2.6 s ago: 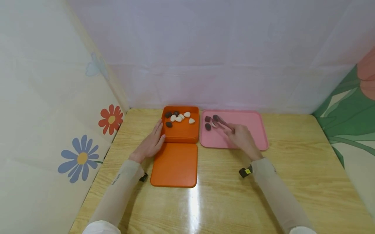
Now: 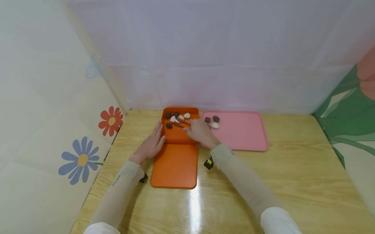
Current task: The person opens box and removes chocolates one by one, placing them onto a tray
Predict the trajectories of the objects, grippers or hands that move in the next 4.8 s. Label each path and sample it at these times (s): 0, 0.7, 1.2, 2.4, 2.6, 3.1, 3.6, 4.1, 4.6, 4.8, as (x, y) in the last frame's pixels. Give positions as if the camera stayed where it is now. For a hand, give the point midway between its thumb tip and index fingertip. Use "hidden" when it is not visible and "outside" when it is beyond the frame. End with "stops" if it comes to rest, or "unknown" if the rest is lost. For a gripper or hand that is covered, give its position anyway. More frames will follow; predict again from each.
brown tongs: (182, 124) (178, 127) (177, 128) (178, 127) (179, 127) (183, 128) (188, 127) (197, 122) (210, 120) (212, 121)
dark oval chocolate: (169, 126) (169, 126) (169, 126) (170, 125) (171, 124) (174, 123) (179, 122) (188, 117) (200, 114) (202, 114)
right hand: (178, 125) (172, 130) (173, 134) (175, 132) (175, 131) (178, 129) (185, 130) (194, 126) (205, 124) (207, 124)

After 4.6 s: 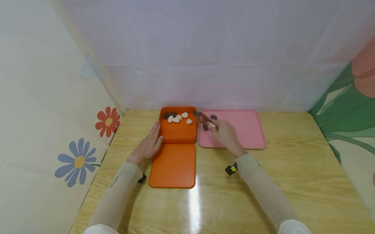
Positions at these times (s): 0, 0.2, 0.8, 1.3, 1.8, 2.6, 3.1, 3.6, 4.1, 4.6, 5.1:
brown tongs: (207, 120) (209, 120) (221, 121) (226, 123) (228, 124) (231, 124) (231, 124) (228, 122) (220, 119) (213, 118) (208, 117)
dark oval chocolate: (197, 114) (199, 113) (211, 114) (217, 116) (219, 116) (222, 117) stops
right hand: (202, 123) (204, 123) (216, 123) (222, 125) (224, 126) (227, 126) (228, 127) (224, 124) (216, 121) (208, 121) (202, 120)

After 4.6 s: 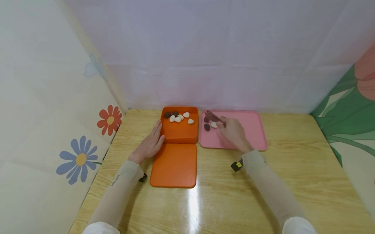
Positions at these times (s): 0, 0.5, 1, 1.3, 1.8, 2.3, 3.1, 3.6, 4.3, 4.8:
brown tongs: (214, 118) (209, 118) (204, 116) (201, 117) (195, 117) (191, 119) (185, 121) stops
right hand: (210, 121) (204, 120) (199, 120) (196, 122) (192, 122) (187, 122) (182, 124) (183, 130) stops

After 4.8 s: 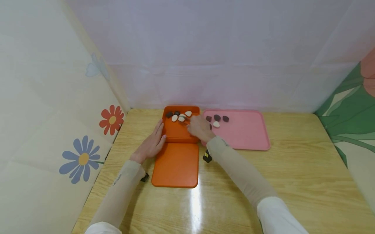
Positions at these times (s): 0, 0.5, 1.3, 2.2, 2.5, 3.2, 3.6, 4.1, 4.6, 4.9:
brown tongs: (186, 121) (187, 121) (188, 121) (197, 121) (202, 122) (210, 123) (214, 123) (220, 123) (224, 125) (227, 127)
white chocolate: (181, 119) (181, 118) (181, 118) (191, 116) (195, 116) (202, 117) (207, 117) (212, 117) (217, 120) (220, 121)
right hand: (183, 129) (184, 129) (182, 126) (193, 124) (196, 124) (204, 124) (208, 125) (214, 124) (219, 126) (222, 129)

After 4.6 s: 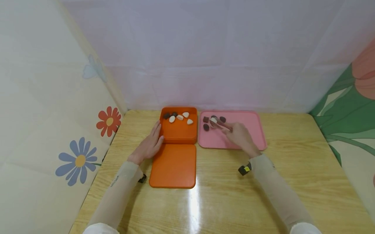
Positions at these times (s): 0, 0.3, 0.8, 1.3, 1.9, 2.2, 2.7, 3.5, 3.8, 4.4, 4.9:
brown tongs: (221, 125) (224, 127) (229, 128) (232, 130) (231, 129) (227, 126) (217, 121) (204, 117) (201, 116) (193, 117) (189, 117)
white chocolate: (214, 120) (217, 121) (220, 123) (223, 125) stops
right hand: (216, 127) (219, 129) (223, 132) (226, 132) (226, 131) (222, 128) (213, 125) (199, 123) (194, 121) (188, 121) (184, 119)

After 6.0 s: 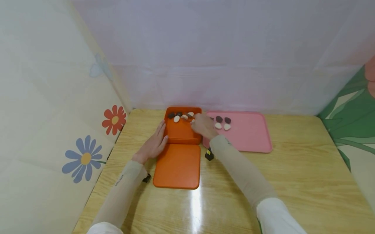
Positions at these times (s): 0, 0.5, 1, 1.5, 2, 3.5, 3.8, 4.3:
brown tongs: (189, 118) (189, 119) (190, 118) (189, 118) (192, 117) (218, 118) (224, 119) (233, 120)
white chocolate: (185, 117) (184, 117) (185, 116) (184, 116) (185, 114) (208, 112) (214, 113) (224, 114)
right hand: (187, 125) (189, 126) (188, 125) (187, 123) (189, 120) (213, 120) (218, 121) (227, 122)

